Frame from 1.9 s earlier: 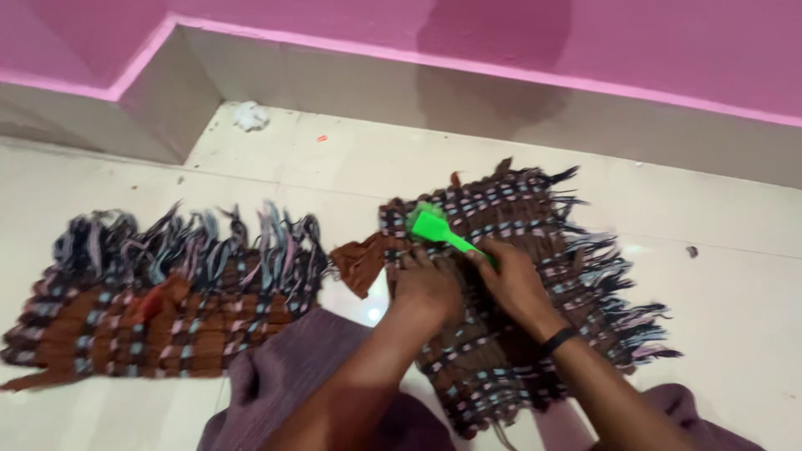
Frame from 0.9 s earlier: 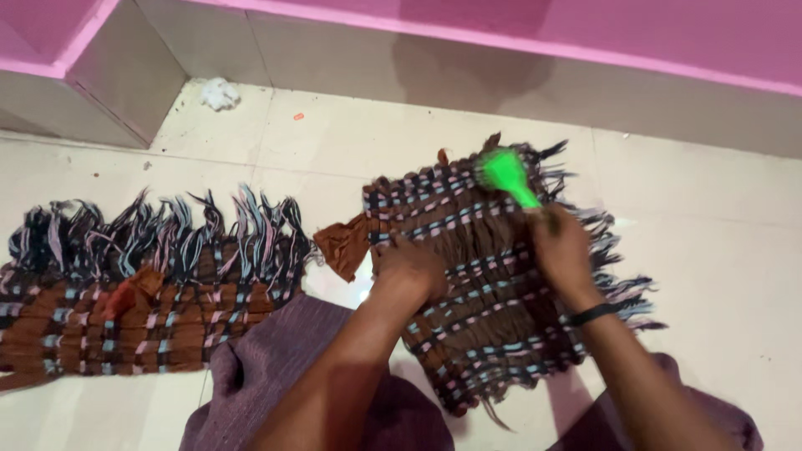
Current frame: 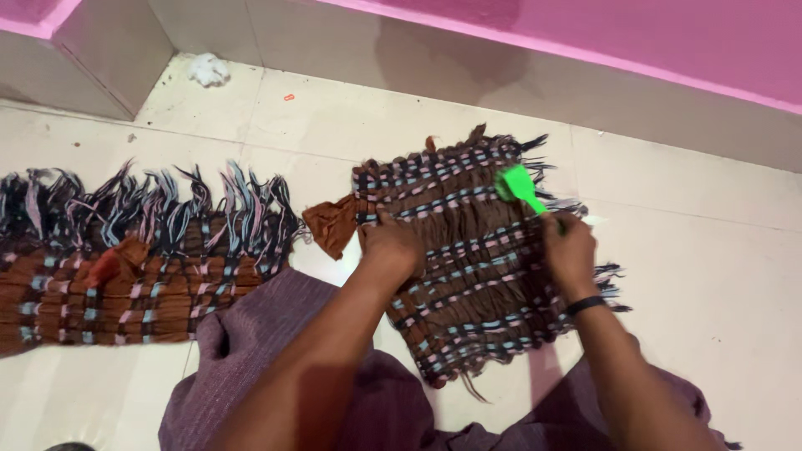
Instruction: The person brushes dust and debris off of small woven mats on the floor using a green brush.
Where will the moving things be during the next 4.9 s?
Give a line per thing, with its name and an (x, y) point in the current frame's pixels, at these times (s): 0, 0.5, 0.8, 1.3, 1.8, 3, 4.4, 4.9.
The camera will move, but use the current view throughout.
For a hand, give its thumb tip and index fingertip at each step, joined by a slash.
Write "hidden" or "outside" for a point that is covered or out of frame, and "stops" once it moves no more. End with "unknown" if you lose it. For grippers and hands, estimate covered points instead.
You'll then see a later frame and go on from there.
green brush: (529, 195) (539, 188) (433, 201) (450, 218) (467, 237) (449, 214) (408, 260) (407, 240)
left hand: (412, 268)/(410, 225) (407, 277)/(416, 235) (440, 267)/(438, 225) (432, 273)/(436, 228) (436, 288)/(429, 226) (430, 285)/(405, 202) (370, 190)/(359, 182) (382, 195)/(371, 180)
right hand: (544, 212)/(548, 216) (553, 203)/(557, 211) (465, 211)/(471, 208) (473, 240)/(481, 236) (497, 258)/(503, 256) (457, 228)/(460, 234) (420, 288)/(425, 263) (418, 270)/(419, 253)

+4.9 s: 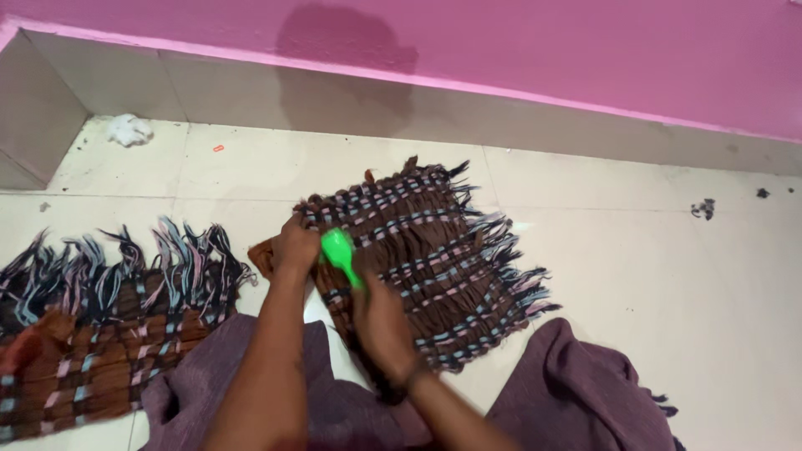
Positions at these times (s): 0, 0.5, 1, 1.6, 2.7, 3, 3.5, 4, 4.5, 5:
green brush: (345, 262) (370, 247) (346, 267) (337, 282) (355, 307) (354, 237) (354, 286) (384, 298) (424, 373) (424, 406)
left hand: (315, 227)/(304, 214) (314, 229)/(311, 214) (307, 227)/(308, 217) (309, 226)/(307, 223) (310, 221)/(310, 216) (325, 233)/(323, 229) (325, 238)/(323, 234) (333, 246)/(337, 234) (341, 250)/(341, 243) (345, 269)/(344, 261)
right hand: (359, 287)/(358, 272) (384, 276)/(383, 258) (361, 296)/(356, 270) (351, 313)/(349, 291) (370, 341)/(367, 309) (370, 271)/(367, 244) (372, 319)/(370, 292) (408, 332)/(403, 303) (447, 412)/(439, 374) (454, 442)/(439, 402)

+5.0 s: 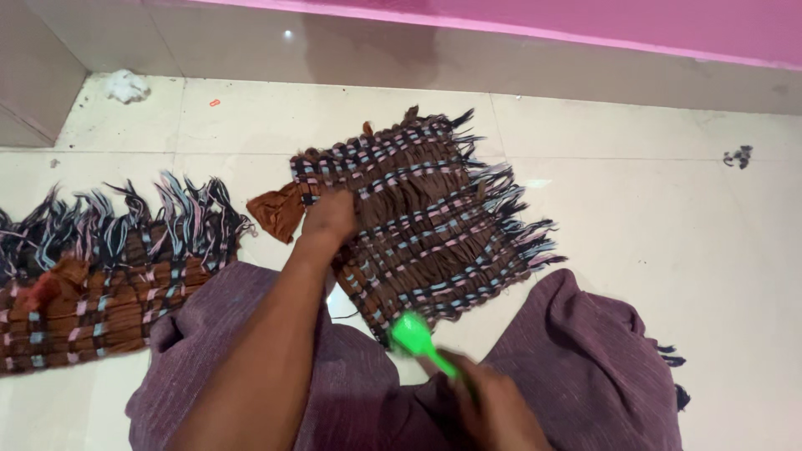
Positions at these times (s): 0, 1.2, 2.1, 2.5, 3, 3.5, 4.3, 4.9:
green brush: (426, 348) (447, 306) (402, 224) (426, 286) (464, 338) (424, 337) (409, 258) (415, 246)
left hand: (353, 217)/(352, 210) (354, 224)/(369, 193) (345, 215)/(363, 198) (347, 210)/(354, 205) (346, 227)/(347, 221) (365, 277)/(368, 245) (364, 254)/(361, 246) (370, 283)/(370, 245)
right hand: (454, 382)/(442, 345) (466, 339)/(461, 307) (419, 253)/(416, 229) (449, 325)/(444, 291) (494, 379)/(484, 337) (449, 358)/(438, 332) (432, 283)/(424, 256) (437, 270)/(431, 245)

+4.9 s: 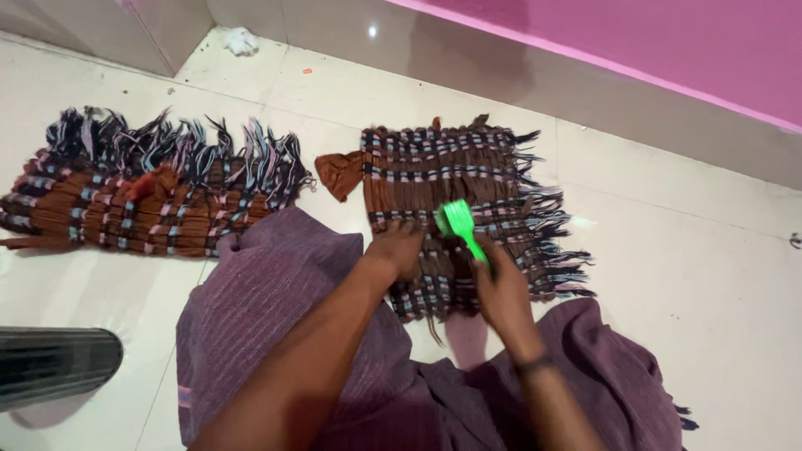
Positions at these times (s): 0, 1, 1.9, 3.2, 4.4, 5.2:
green brush: (466, 233) (512, 272) (403, 190) (434, 168) (479, 130) (486, 150)
left hand: (414, 261)/(422, 228) (422, 294)/(431, 246) (437, 274)/(426, 248) (435, 182)/(438, 200) (477, 150)/(480, 168) (491, 165)/(484, 174)
right hand: (480, 259)/(480, 237) (532, 305)/(537, 305) (433, 196)/(428, 188) (458, 250)/(489, 224) (500, 248)/(515, 224) (507, 254)/(520, 225)

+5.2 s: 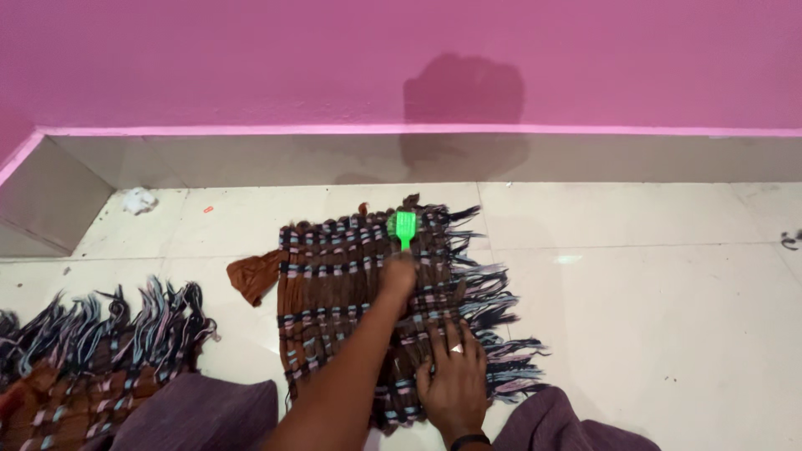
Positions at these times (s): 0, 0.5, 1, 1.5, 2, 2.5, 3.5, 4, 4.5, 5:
green brush: (405, 237) (407, 282) (400, 332) (385, 276) (401, 246) (390, 302) (400, 340) (398, 354) (383, 331) (403, 293)
left hand: (413, 251)/(412, 260) (403, 309)/(408, 323) (397, 354)/(402, 381) (380, 310)/(391, 332) (401, 268)/(409, 287) (389, 332)/(399, 355) (400, 370)/(403, 388) (395, 385)/(400, 401) (379, 355)/(407, 350) (373, 391)/(350, 306)
right hand: (429, 361)/(436, 322) (424, 372)/(431, 332) (433, 366)/(440, 328) (436, 265)/(455, 269) (437, 289)/(447, 262) (429, 290)/(438, 267) (434, 297)/(440, 271) (434, 297)/(440, 271) (387, 394)/(387, 382) (428, 317)/(428, 322)

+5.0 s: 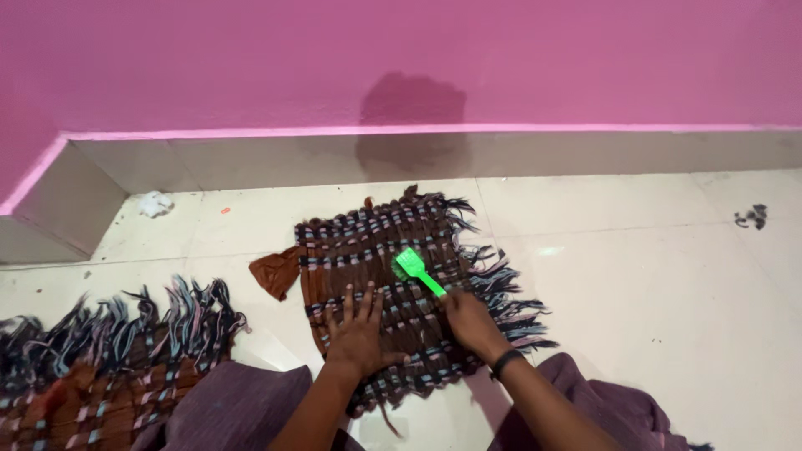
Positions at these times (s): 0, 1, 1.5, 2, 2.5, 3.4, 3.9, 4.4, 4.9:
green brush: (422, 274) (511, 300) (551, 304) (560, 321) (585, 341) (457, 367) (451, 375) (578, 351) (602, 355)
left hand: (405, 362)/(376, 289) (424, 390)/(390, 327) (422, 387)/(388, 324) (428, 384)/(391, 324) (425, 391)/(390, 327) (397, 394)/(379, 326) (359, 398)/(363, 336) (350, 386)/(357, 338) (358, 379)/(363, 337)
right hand: (448, 293)/(446, 299) (543, 334)/(541, 337) (575, 324)/(573, 330) (589, 341)/(588, 349) (615, 358)/(614, 362) (506, 401)/(507, 386) (494, 405)/(490, 389) (613, 373)/(618, 370) (627, 370)/(633, 373)

